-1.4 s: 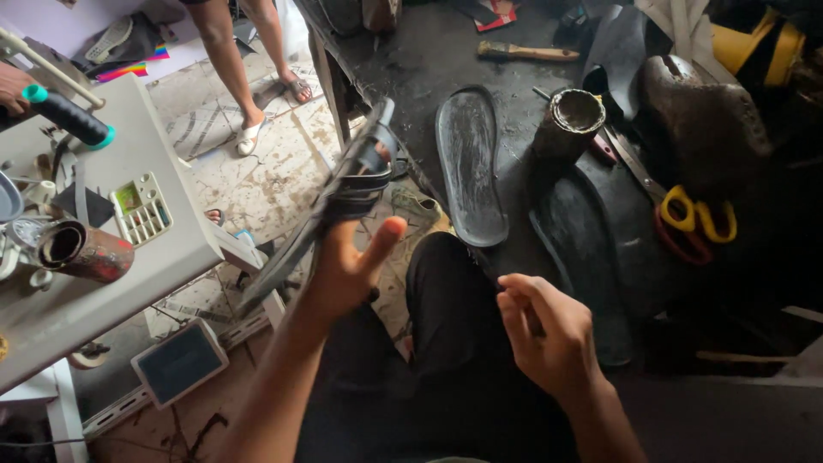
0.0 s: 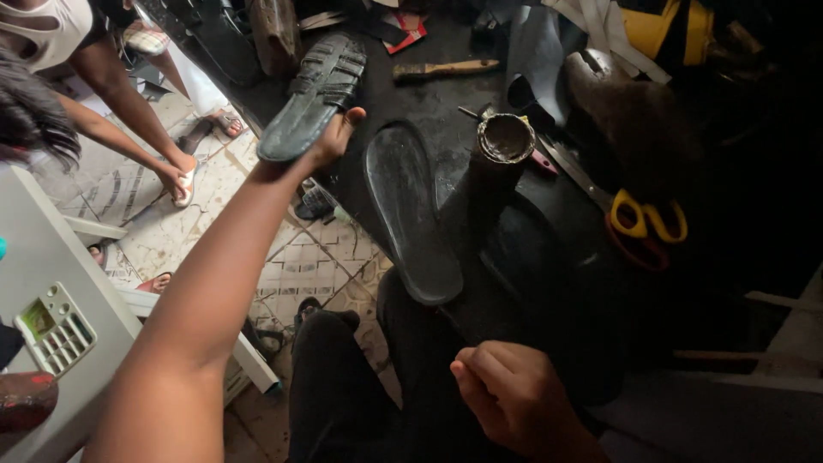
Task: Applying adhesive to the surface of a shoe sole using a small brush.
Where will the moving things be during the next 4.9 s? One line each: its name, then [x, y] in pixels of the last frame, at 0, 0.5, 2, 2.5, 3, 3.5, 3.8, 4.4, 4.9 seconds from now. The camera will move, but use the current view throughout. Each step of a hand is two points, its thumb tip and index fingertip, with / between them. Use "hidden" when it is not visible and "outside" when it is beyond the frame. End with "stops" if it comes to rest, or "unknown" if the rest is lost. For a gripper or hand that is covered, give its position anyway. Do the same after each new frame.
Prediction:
black strappy sandal: [312, 98] [312, 73] [317, 137] stops
left hand: [362, 118]/[336, 133] [362, 93]/[348, 93] [295, 227]/[241, 160] [284, 403]/[310, 297] [346, 421]/[302, 342] outside/[346, 443] [325, 425]/[313, 320] [430, 348]/[329, 308] [462, 296]/[374, 261]
right hand: [455, 365]/[460, 373] [461, 366]/[467, 376] [456, 380]/[463, 384] outside/[331, 409] [414, 400]/[360, 346] [394, 393]/[359, 331] outside/[378, 397] [532, 344]/[580, 294] [537, 352]/[609, 278]

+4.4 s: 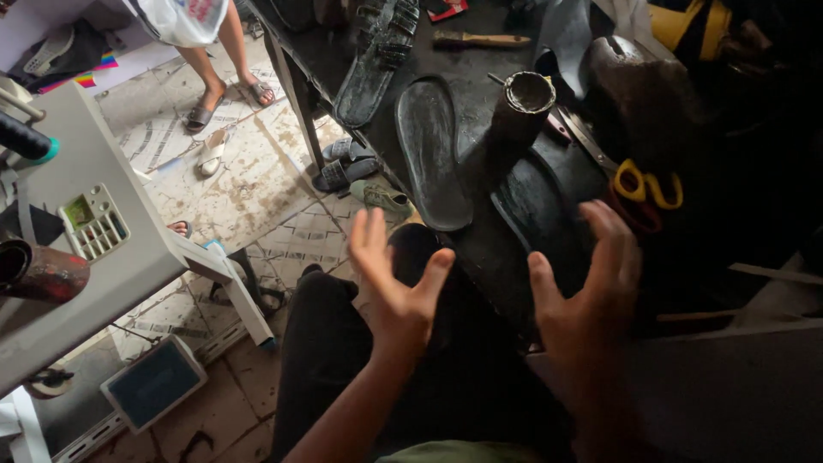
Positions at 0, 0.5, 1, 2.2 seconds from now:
black shoe sole with glue streaks: [432, 153] [436, 155] [449, 177] [446, 190]
left hand: [444, 252]/[361, 211] [475, 225]/[404, 182] [474, 256]/[408, 211] [312, 252]/[272, 220]
right hand: [534, 256]/[581, 209] [535, 289]/[607, 225] [535, 268]/[614, 215] [639, 254]/[629, 252]

